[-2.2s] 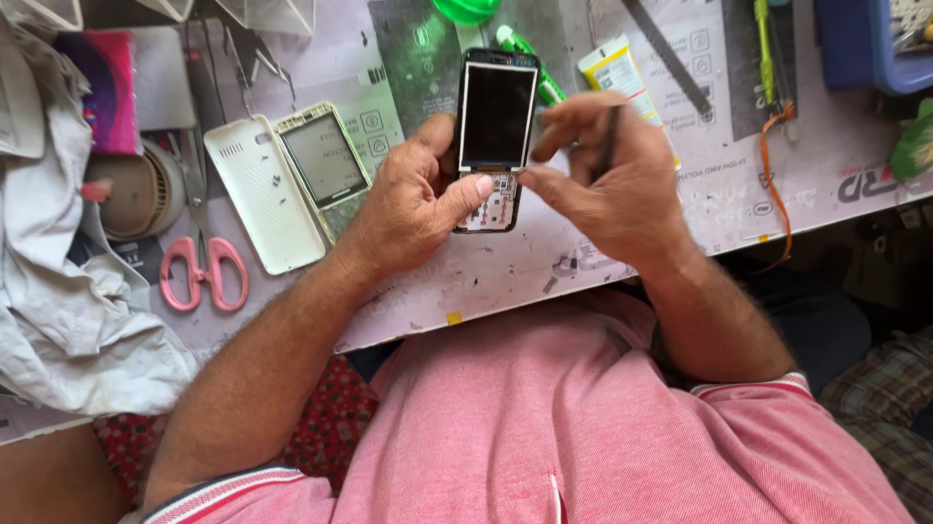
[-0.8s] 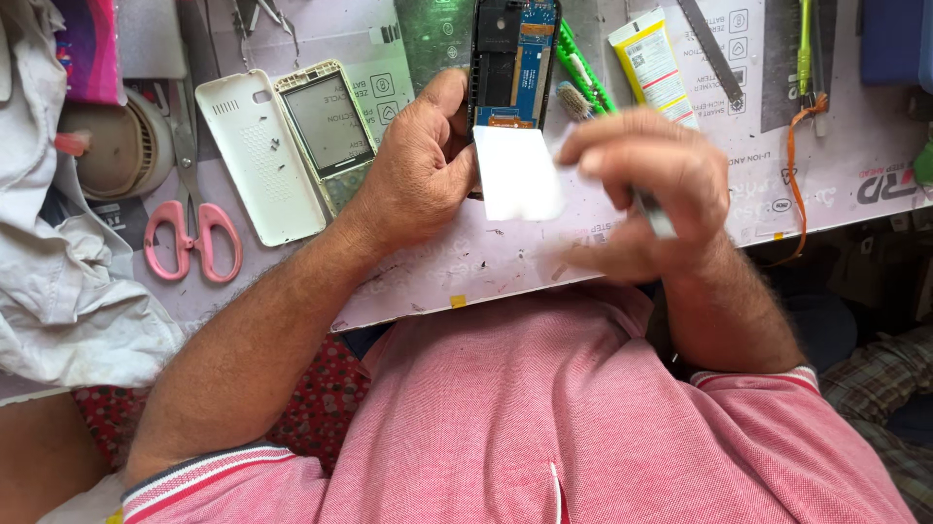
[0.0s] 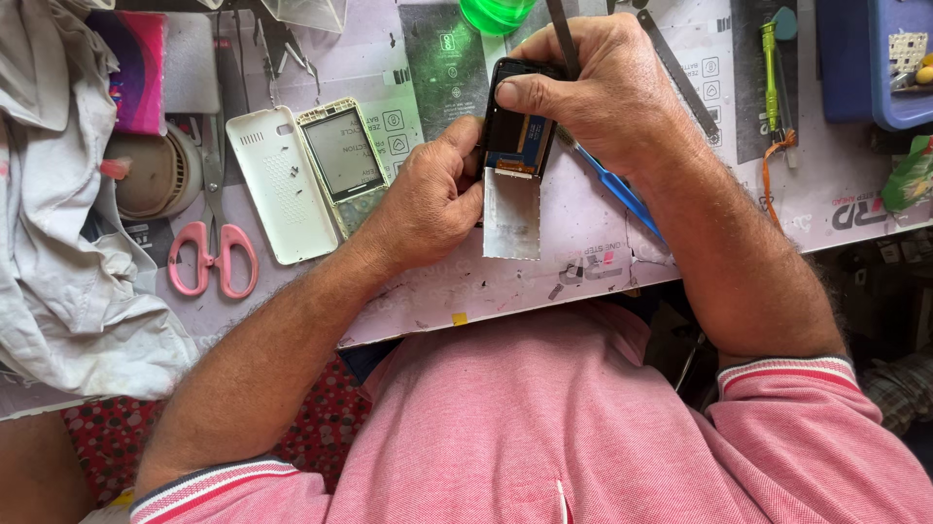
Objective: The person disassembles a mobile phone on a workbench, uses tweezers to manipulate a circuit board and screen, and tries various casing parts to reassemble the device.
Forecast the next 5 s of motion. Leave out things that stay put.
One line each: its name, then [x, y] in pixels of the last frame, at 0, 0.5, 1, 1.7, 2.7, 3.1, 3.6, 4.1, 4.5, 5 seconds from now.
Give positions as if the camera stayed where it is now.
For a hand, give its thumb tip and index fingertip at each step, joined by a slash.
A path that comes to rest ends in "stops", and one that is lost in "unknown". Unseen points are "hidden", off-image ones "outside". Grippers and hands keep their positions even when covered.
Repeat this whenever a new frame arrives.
opened black keypad phone with attached screen: [516, 146] [518, 149] [510, 137] [511, 134] [509, 134] [504, 130] [503, 123] [506, 127] [510, 136] [510, 138]
dark metal tweezers: [564, 44] [569, 52] [596, 65] [601, 52] [590, 78] [581, 99] [604, 264] [628, 198] [634, 96] [637, 85]
left hand: [501, 180]/[495, 161] [491, 186]/[491, 166] [502, 173]/[501, 149] [503, 172]/[498, 152] [499, 173]/[498, 154] [497, 173]/[497, 149] [498, 166]/[495, 139] [508, 174]/[492, 147] stops
right hand: [502, 96]/[510, 75] [500, 102]/[507, 82] [531, 109]/[521, 61] [545, 75]/[530, 73] [528, 132]/[522, 57] [521, 150]/[526, 70] [526, 248]/[550, 206] [540, 171]/[563, 155] [550, 109]/[576, 92] [559, 104]/[578, 96]

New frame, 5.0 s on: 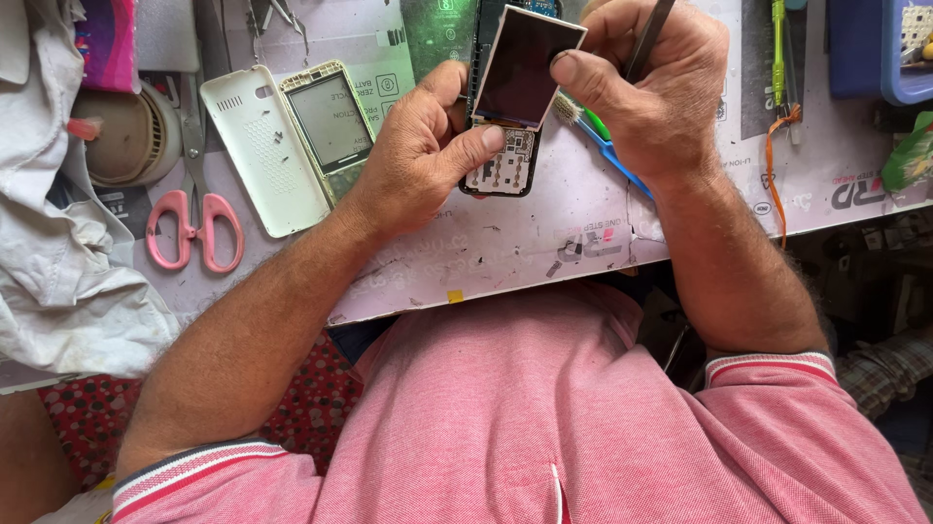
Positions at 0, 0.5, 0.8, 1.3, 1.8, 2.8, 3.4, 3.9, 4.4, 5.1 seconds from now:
opened black keypad phone with attached screen: [510, 99] [514, 101] [513, 101] [512, 101] [520, 94] [517, 82] [515, 83] [514, 78] [514, 99] [514, 103]
dark metal tweezers: [647, 41] [646, 37] [644, 34] [639, 34] [640, 152] [626, 208] [595, 253] [667, 162] [611, 240] [622, 244]
left hand: [499, 139]/[496, 110] [493, 160]/[508, 98] [494, 158]/[507, 100] [495, 158]/[506, 100] [497, 166]/[507, 105] [505, 156]/[509, 95] [498, 151]/[508, 88] [509, 151]/[506, 89] [495, 157]/[496, 86] [490, 157]/[491, 92]
right hand: [564, 61]/[584, 54] [571, 61]/[585, 60] [574, 59]/[587, 55] [577, 58]/[588, 58] [543, 159]/[603, 91] [546, 152]/[573, 148] [548, 196]/[557, 191] [568, 138]/[595, 118] [550, 180]/[553, 179] [552, 184]/[570, 183]

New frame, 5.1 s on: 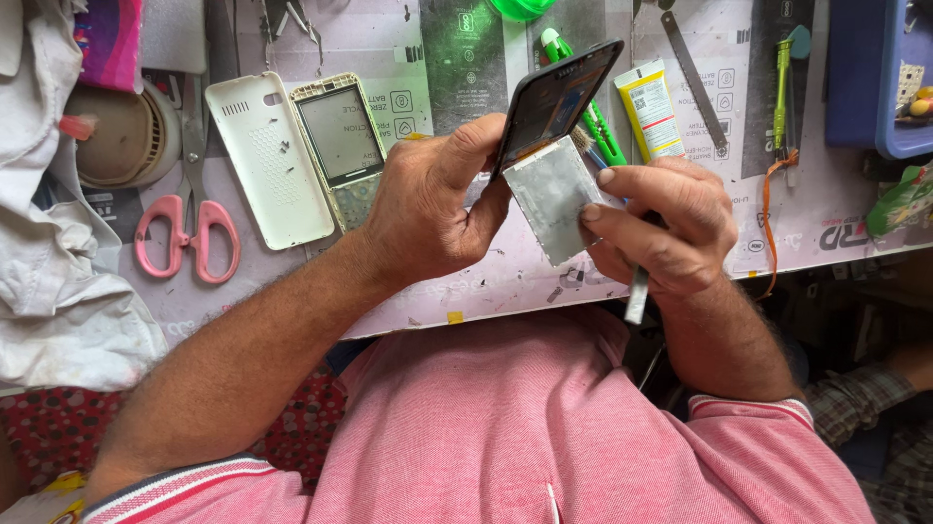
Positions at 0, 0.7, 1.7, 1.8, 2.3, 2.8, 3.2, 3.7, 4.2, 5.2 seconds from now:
opened black keypad phone with attached screen: [539, 128] [531, 132] [532, 155] [533, 153] [535, 147] [533, 138] [508, 147] [496, 155] [496, 208] [463, 231]
dark metal tweezers: [640, 279] [717, 127] [703, 103] [704, 101] [703, 91] [680, 80] [640, 78] hidden hidden hidden
left hand: [507, 179]/[521, 117] [510, 200]/[525, 134] [495, 202]/[522, 154] [495, 200]/[522, 155] [495, 197]/[525, 141] [502, 189]/[531, 133] [502, 140]/[523, 111] [488, 169]/[516, 114] [507, 268]/[465, 177] [477, 271]/[443, 229]
right hand: [571, 212]/[592, 214] [606, 134]/[631, 88] [598, 115]/[612, 77] [598, 112]/[614, 77] [601, 102]/[616, 72] [594, 100]/[598, 46] [605, 106]/[611, 68] [578, 183]/[619, 113] [537, 174]/[534, 135] [479, 317]/[477, 215]

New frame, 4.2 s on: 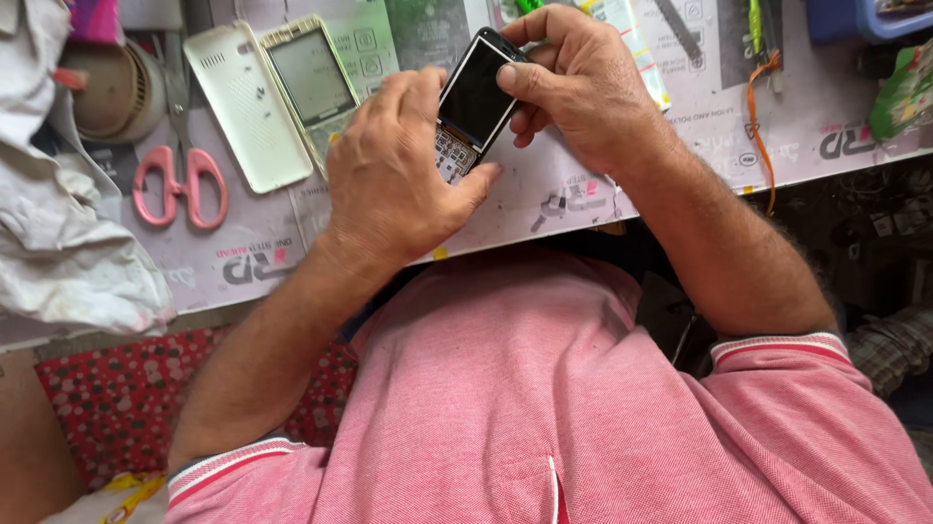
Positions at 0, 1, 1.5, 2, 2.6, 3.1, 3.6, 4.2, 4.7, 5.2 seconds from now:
opened black keypad phone with attached screen: [469, 112] [446, 147] stops
left hand: [487, 171]/[436, 78] [465, 188]/[427, 144] [466, 191]/[432, 150] [466, 191]/[434, 150] [463, 189]/[431, 151] [462, 191]/[430, 150] [464, 189]/[430, 151] stops
right hand: [501, 70]/[497, 44] [470, 230]/[457, 132] [473, 198]/[473, 96] [477, 208]/[471, 113] [486, 199]/[496, 101] [485, 209]/[488, 110] [482, 198]/[493, 109] [483, 204]/[483, 104] [459, 216]/[446, 110] [452, 212]/[441, 104]

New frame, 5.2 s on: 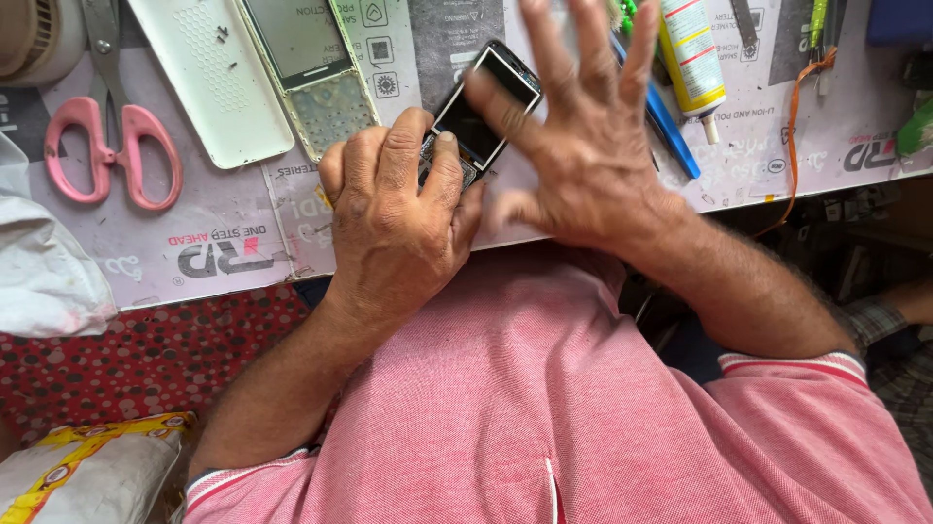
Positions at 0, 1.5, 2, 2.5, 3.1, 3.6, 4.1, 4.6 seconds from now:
left hand: [488, 186]/[448, 136] [482, 193]/[443, 139] [480, 190]/[443, 139] [481, 189]/[445, 139] [472, 180]/[429, 119] [473, 181]/[434, 129] stops
right hand: [470, 222]/[462, 75] [490, 191]/[497, 51] [479, 187]/[485, 35] [485, 173]/[509, 17] [468, 262]/[439, 124] [463, 256]/[457, 129] [481, 270]/[474, 132] [461, 236]/[451, 80]

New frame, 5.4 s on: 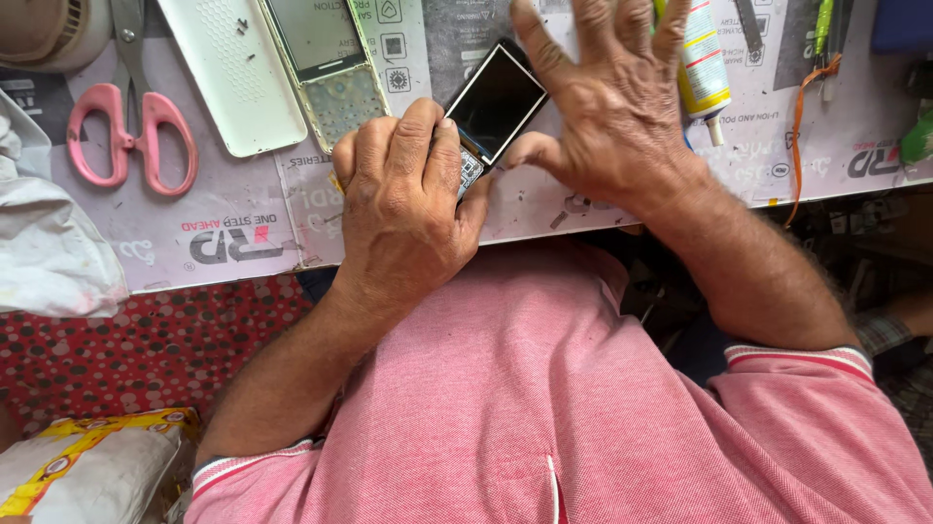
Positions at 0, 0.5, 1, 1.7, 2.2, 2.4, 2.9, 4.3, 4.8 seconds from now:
right hand: [497, 158]/[520, 1] [488, 253]/[468, 129] [456, 243]/[449, 97] [444, 244]/[425, 71] [491, 181]/outside [468, 251]/[453, 95] [480, 257]/[452, 95] [471, 265]/[453, 110] [477, 221]/[471, 56]

